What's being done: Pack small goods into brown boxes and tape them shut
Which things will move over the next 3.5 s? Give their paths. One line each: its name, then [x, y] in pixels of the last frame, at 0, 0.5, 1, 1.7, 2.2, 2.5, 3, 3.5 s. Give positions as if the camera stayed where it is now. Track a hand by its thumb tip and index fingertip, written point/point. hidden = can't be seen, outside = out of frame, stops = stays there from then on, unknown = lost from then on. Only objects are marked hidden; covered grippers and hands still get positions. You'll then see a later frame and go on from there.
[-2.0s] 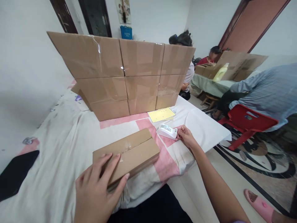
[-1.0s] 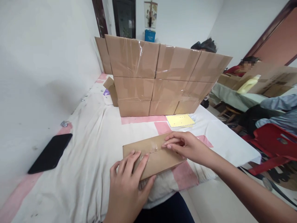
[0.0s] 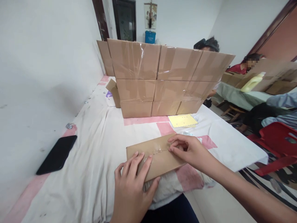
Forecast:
brown cardboard box: [155, 157] [155, 158] [154, 159] [154, 162] [153, 164] [153, 163] [151, 163] [150, 162]
right hand: [171, 148]/[167, 143] [172, 147]/[169, 146] [171, 149]/[170, 150] [173, 149]/[166, 143] [173, 147]/[169, 149] [174, 148]/[168, 150] [175, 150]/[167, 148] [174, 148]/[169, 152]

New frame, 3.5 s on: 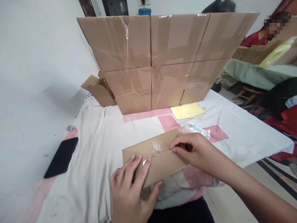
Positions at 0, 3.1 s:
brown cardboard box: [154, 158] [222, 88]
left hand: [152, 177]/[150, 161] [151, 170]/[151, 156]
right hand: [176, 148]/[170, 153] [180, 110]/[188, 100]

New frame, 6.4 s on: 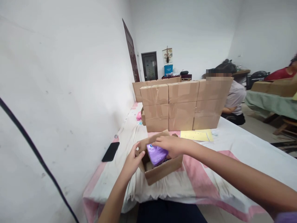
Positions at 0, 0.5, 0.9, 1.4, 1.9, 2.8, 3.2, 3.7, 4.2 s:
brown cardboard box: [161, 162] [159, 158] [160, 161] [161, 161] [164, 159] [163, 157] stops
left hand: [144, 151]/[140, 142] [127, 159]/[129, 150] [143, 166]/[146, 158] [143, 154]/[147, 146] [162, 167]/[161, 152] [162, 166]/[160, 152] stops
right hand: [166, 157]/[151, 147] [178, 135]/[175, 131] [177, 154]/[176, 146] [177, 154]/[175, 142] [178, 155]/[173, 149] [209, 151]/[212, 153] [208, 150]/[209, 151] [211, 151]/[211, 150] [215, 150]/[216, 151]

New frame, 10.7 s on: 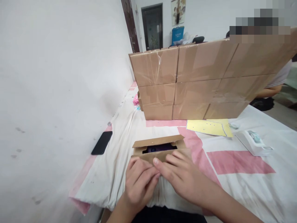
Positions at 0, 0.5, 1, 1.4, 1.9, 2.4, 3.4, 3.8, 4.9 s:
strip of clear tape: hidden [154, 152] [164, 145] [167, 145] [169, 145] [167, 147] [166, 146] [164, 145] [162, 144]
left hand: [154, 171]/[159, 173] [145, 160]/[148, 161] [162, 150]/[161, 153] [164, 152]/[162, 154] [161, 148]/[165, 141] [159, 149]/[165, 142] [164, 148]/[161, 139] [164, 148]/[162, 140] [113, 123]/[109, 122]
right hand: [164, 171]/[150, 160] [168, 153]/[162, 139] [168, 153]/[161, 140] [170, 152]/[163, 141] [171, 152]/[165, 141] [171, 152]/[164, 142] [170, 154]/[164, 142] [177, 165]/[168, 148] [176, 166]/[167, 145]

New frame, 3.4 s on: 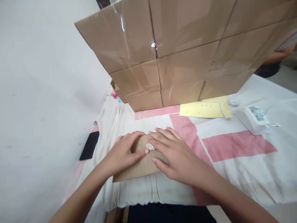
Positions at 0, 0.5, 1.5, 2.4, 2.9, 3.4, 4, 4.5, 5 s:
brown cardboard box: [146, 159] [146, 156] [145, 153] stops
strip of clear tape: [150, 147] [147, 147] [144, 146] stops
small clear tape roll: [96, 123] [96, 123] hidden hidden hidden hidden [105, 125] [107, 129] [101, 130]
left hand: [148, 149]/[146, 137] [148, 149]/[146, 137] [98, 121]/[94, 121] unknown
right hand: [154, 158]/[147, 142] [163, 169]/[151, 150] [164, 167]/[151, 146] [162, 164]/[151, 148] [161, 164]/[151, 148] [161, 165]/[151, 149] [162, 165]/[151, 149] [161, 164]/[150, 149] [161, 168]/[149, 147]

